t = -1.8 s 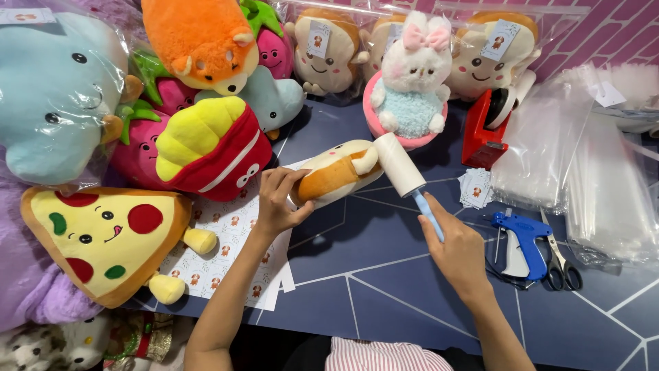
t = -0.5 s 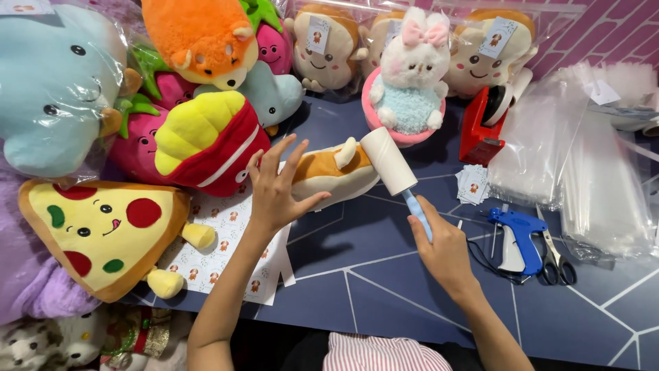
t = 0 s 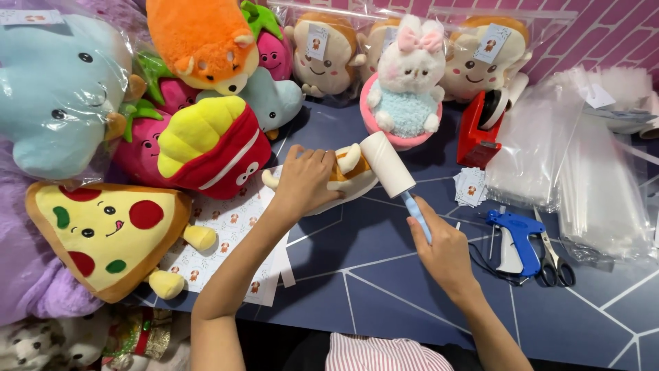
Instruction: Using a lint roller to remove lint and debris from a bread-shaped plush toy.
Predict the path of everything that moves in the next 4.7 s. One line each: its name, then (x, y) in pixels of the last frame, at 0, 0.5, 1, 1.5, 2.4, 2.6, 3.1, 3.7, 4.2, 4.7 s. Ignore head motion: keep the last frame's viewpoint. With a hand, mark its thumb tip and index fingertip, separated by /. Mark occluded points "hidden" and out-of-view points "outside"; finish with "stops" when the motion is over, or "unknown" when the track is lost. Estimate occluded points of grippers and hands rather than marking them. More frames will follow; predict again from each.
bread-shaped plush toy: (336, 177) (340, 161) (332, 163) (337, 162) (341, 162) (344, 158) (342, 163) (345, 164) (350, 164) (356, 163)
lint roller with blue handle: (392, 173) (380, 180) (380, 175) (390, 169) (394, 168) (363, 187) (394, 171) (396, 170) (406, 160) (411, 157)
left hand: (345, 200)/(329, 156) (342, 187)/(326, 150) (339, 190)/(317, 152) (333, 188)/(321, 155) (341, 188)/(326, 156) (343, 187)/(326, 156) (338, 189)/(326, 158) (338, 190)/(329, 159) (338, 188)/(329, 166) (343, 186)/(330, 162)
right hand: (408, 219)/(412, 201) (408, 223)/(404, 207) (400, 219)/(401, 202) (408, 214)/(413, 197) (409, 213)/(414, 197) (386, 226)/(388, 206) (411, 217)/(412, 199) (414, 214)/(416, 198) (415, 204)/(418, 193) (420, 202)/(423, 188)

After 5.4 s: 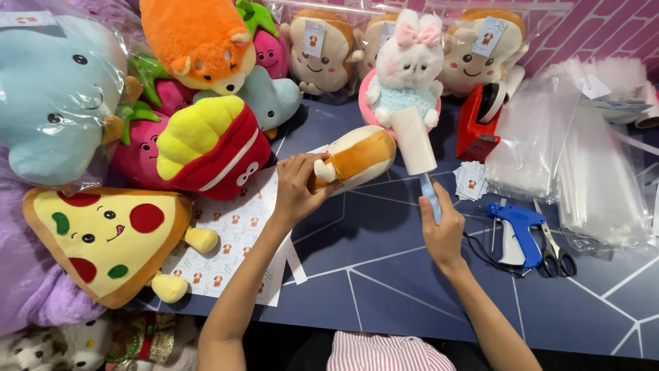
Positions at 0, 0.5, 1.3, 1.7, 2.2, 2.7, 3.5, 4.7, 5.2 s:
bread-shaped plush toy: (356, 159) (353, 159) (356, 163) (353, 161) (349, 161) (351, 154) (345, 161) stops
lint roller with blue handle: (416, 153) (408, 156) (417, 151) (406, 156) (396, 161) (410, 159) (398, 164) stops
left hand: (342, 184)/(328, 156) (341, 185)/(327, 156) (341, 191)/(329, 160) (333, 186)/(310, 139) (348, 185)/(330, 142) (340, 170)/(327, 139) (338, 185)/(318, 160) (334, 184)/(310, 158) (332, 187)/(309, 160)
right hand: (421, 196)/(427, 183) (415, 200)/(421, 184) (432, 196)/(436, 181) (414, 202)/(418, 189) (403, 206)/(408, 193) (416, 206)/(417, 193) (406, 209)/(410, 194) stops

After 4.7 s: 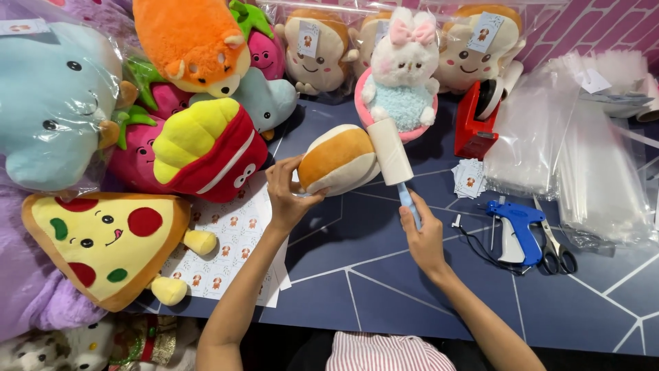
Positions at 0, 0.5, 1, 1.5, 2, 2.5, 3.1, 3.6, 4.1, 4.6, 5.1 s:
bread-shaped plush toy: (338, 160) (337, 161) (344, 175) (345, 174) (343, 171) (347, 168) (352, 167) (349, 166) (350, 162) (341, 174) (344, 176)
left hand: (330, 185)/(305, 160) (328, 189)/(304, 162) (339, 201)/(320, 171) (337, 199)/(319, 169) (336, 195)/(317, 166) (339, 194)/(319, 165) (340, 192)/(320, 164) (337, 190)/(319, 167) (335, 184)/(320, 165) (347, 214)/(315, 139) (349, 192)/(331, 162)
right hand: (404, 207)/(405, 194) (403, 206)/(407, 193) (411, 210)/(413, 192) (411, 208)/(413, 192) (402, 213)/(406, 196) (409, 215)/(414, 198) (412, 201)/(416, 186) (407, 205)/(412, 188) (409, 204)/(414, 187) (395, 212)/(405, 190) (403, 208)/(411, 188)

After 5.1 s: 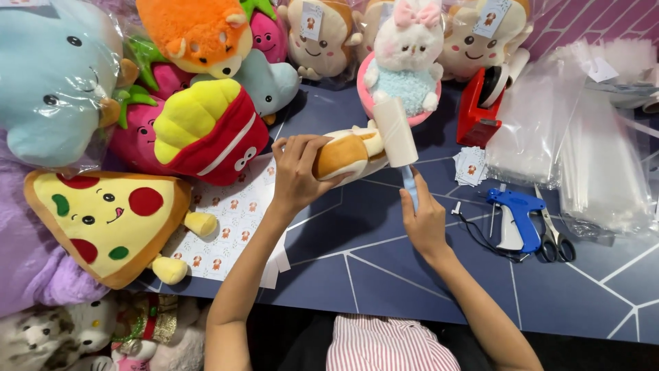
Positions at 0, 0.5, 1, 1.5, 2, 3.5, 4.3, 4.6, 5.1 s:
left hand: (350, 173)/(332, 141) (347, 182)/(326, 148) (350, 185)/(330, 147) (346, 182)/(326, 146) (342, 178)/(320, 144) (327, 175)/(307, 127) (326, 176)/(309, 136) (325, 181)/(311, 136) (320, 188)/(310, 147)

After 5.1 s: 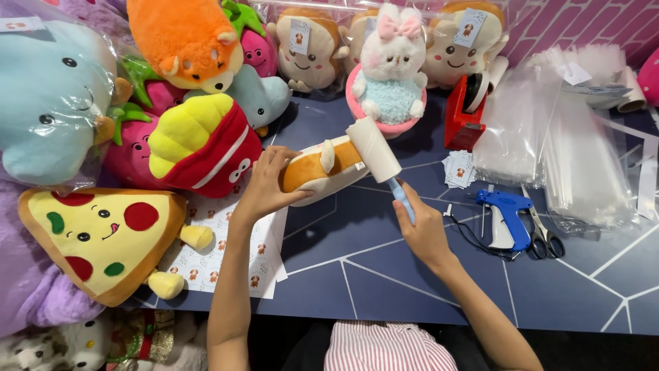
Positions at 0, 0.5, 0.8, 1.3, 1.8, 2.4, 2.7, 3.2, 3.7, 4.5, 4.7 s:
bread-shaped plush toy: (325, 170) (325, 169) (325, 170) (324, 172) (323, 173) (310, 172) (309, 172) (311, 169) (315, 167) (339, 175) (341, 172)
lint roller with blue handle: (379, 159) (384, 157) (385, 159) (385, 161) (386, 161) (374, 168) (371, 173) (374, 172) (376, 171) (377, 166) (361, 179)
left hand: (312, 197)/(301, 157) (312, 197)/(300, 157) (312, 199)/(300, 158) (309, 190)/(299, 157) (305, 195)/(295, 148) (282, 201)/(272, 166) (283, 201)/(272, 167) (290, 196)/(279, 165) (304, 184)/(286, 157) (312, 196)/(296, 147) (316, 198)/(305, 147)
right hand: (394, 202)/(398, 184) (397, 200)/(400, 183) (399, 202)/(401, 184) (397, 206)/(400, 189) (395, 204)/(399, 190) (385, 211)/(386, 199) (383, 217)/(385, 202) (382, 215)/(381, 202) (384, 217)/(388, 202) (388, 208)/(392, 192) (376, 219)/(380, 201)

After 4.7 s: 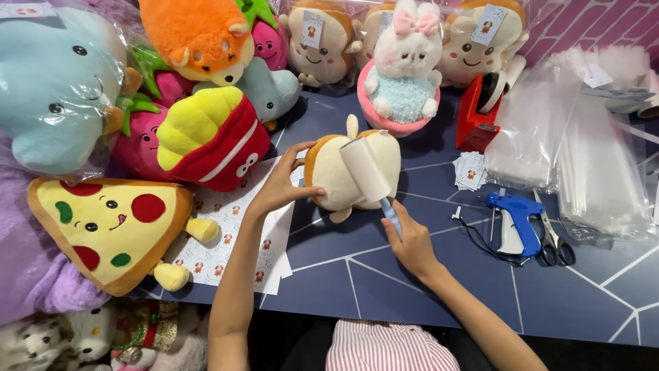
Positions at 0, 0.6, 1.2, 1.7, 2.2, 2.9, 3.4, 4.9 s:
lint roller with blue handle: (371, 178) (368, 181) (382, 170) (380, 176) (375, 175) (384, 164) (386, 165) (363, 183)
left hand: (325, 197)/(315, 145) (339, 216)/(325, 141) (330, 194)/(313, 141) (335, 185)/(323, 140) (332, 191)/(324, 139) (335, 208)/(324, 147) (333, 206)/(321, 149) (339, 205)/(318, 152)
right hand: (384, 220)/(389, 201) (385, 219)/(388, 201) (395, 212)/(398, 197) (389, 215)/(394, 200) (387, 214)/(392, 200) (399, 205)/(404, 188) (401, 205)/(405, 188) (379, 220)/(381, 205)

